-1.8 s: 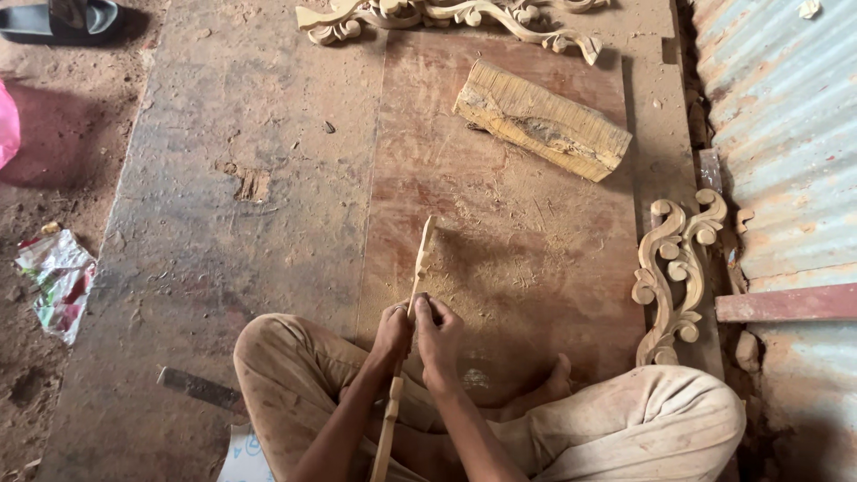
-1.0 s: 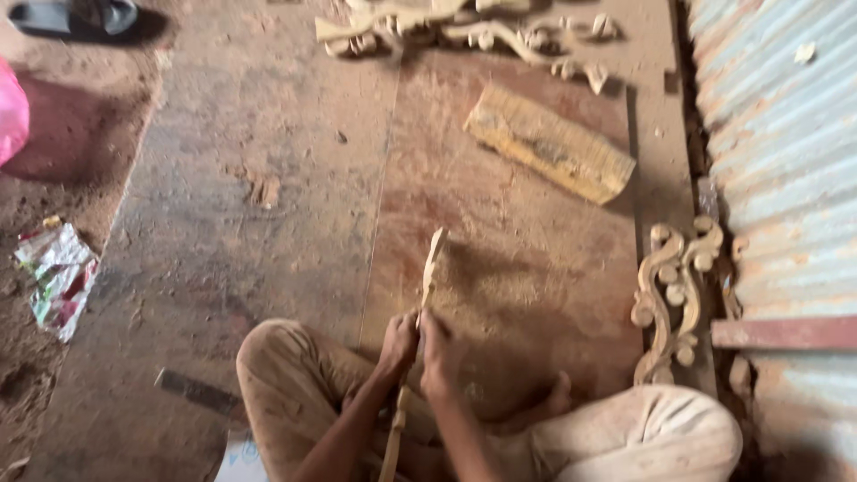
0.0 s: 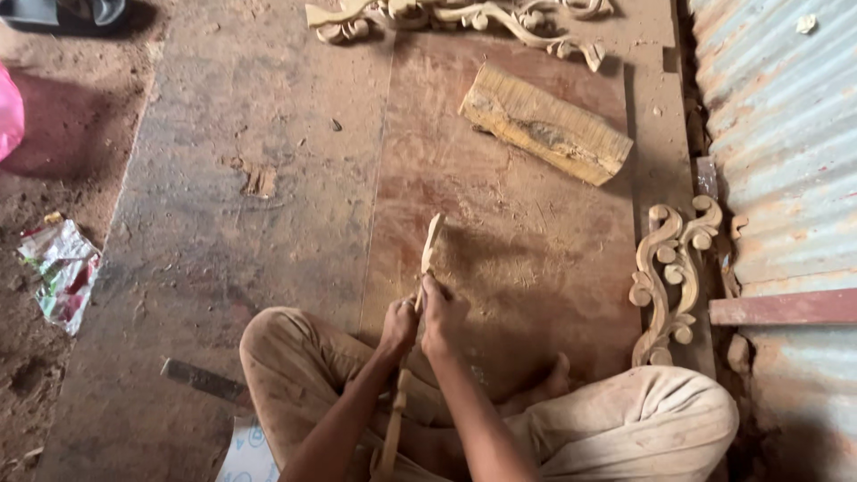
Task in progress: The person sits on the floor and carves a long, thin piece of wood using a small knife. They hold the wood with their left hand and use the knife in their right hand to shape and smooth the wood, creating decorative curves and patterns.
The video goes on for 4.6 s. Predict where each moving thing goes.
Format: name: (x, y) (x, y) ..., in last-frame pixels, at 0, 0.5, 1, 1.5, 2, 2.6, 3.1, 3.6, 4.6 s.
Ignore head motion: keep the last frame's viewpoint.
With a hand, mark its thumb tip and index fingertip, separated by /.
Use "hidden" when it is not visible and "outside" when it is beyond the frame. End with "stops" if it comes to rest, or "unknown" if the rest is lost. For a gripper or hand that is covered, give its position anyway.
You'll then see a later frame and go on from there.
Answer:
small carving knife: (420, 301) (420, 326) (420, 307) (425, 303) (422, 327) (422, 331) (426, 303) (419, 328) (421, 290)
left hand: (410, 307)/(425, 312) (410, 304)/(425, 312) (410, 301)/(423, 311) (412, 303)/(423, 314) (412, 297)/(426, 304) (412, 303)/(425, 309) (414, 299)/(429, 306) (411, 297)/(425, 308) (415, 286)/(427, 281)

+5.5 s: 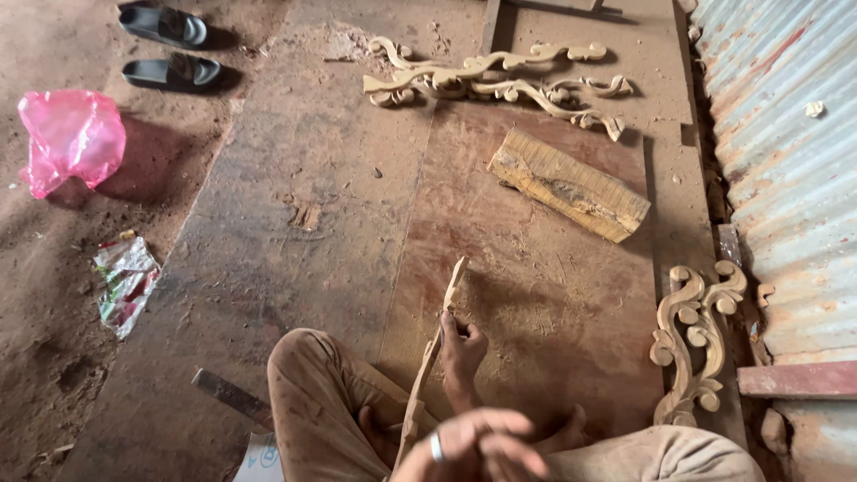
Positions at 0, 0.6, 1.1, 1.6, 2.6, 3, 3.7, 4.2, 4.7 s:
long thin carved wood piece: (422, 376) (424, 376) (425, 371) (426, 376) (428, 378) (430, 369) (429, 365) (428, 358) (442, 341)
small carving knife: (443, 325) (448, 323) (449, 318) (449, 324) (445, 337) (440, 343) (439, 339) stops
left hand: (442, 332)/(441, 327) (441, 323)/(443, 324) (431, 333)/(430, 334) (431, 328)/(433, 339) (437, 332)/(452, 341) (437, 323)/(453, 332) (434, 317)/(449, 326) (436, 315)/(449, 324) (442, 316)/(453, 323)

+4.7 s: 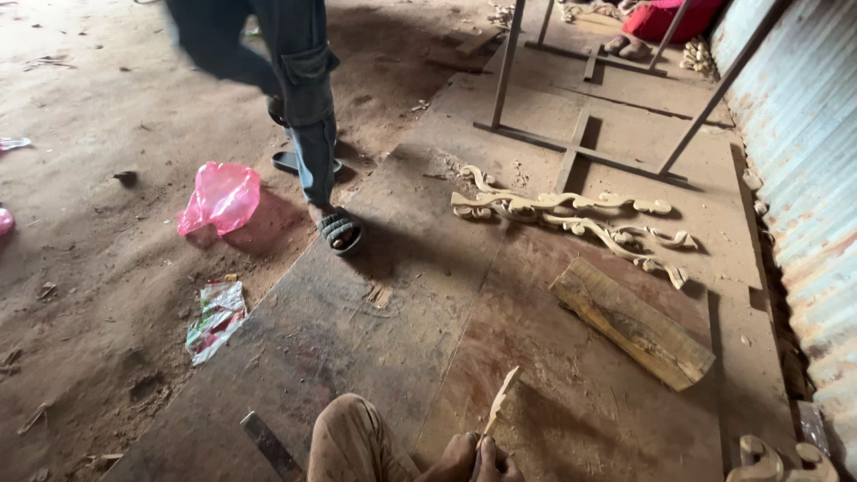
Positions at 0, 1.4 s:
long thin carved wood piece: (478, 462) (465, 480)

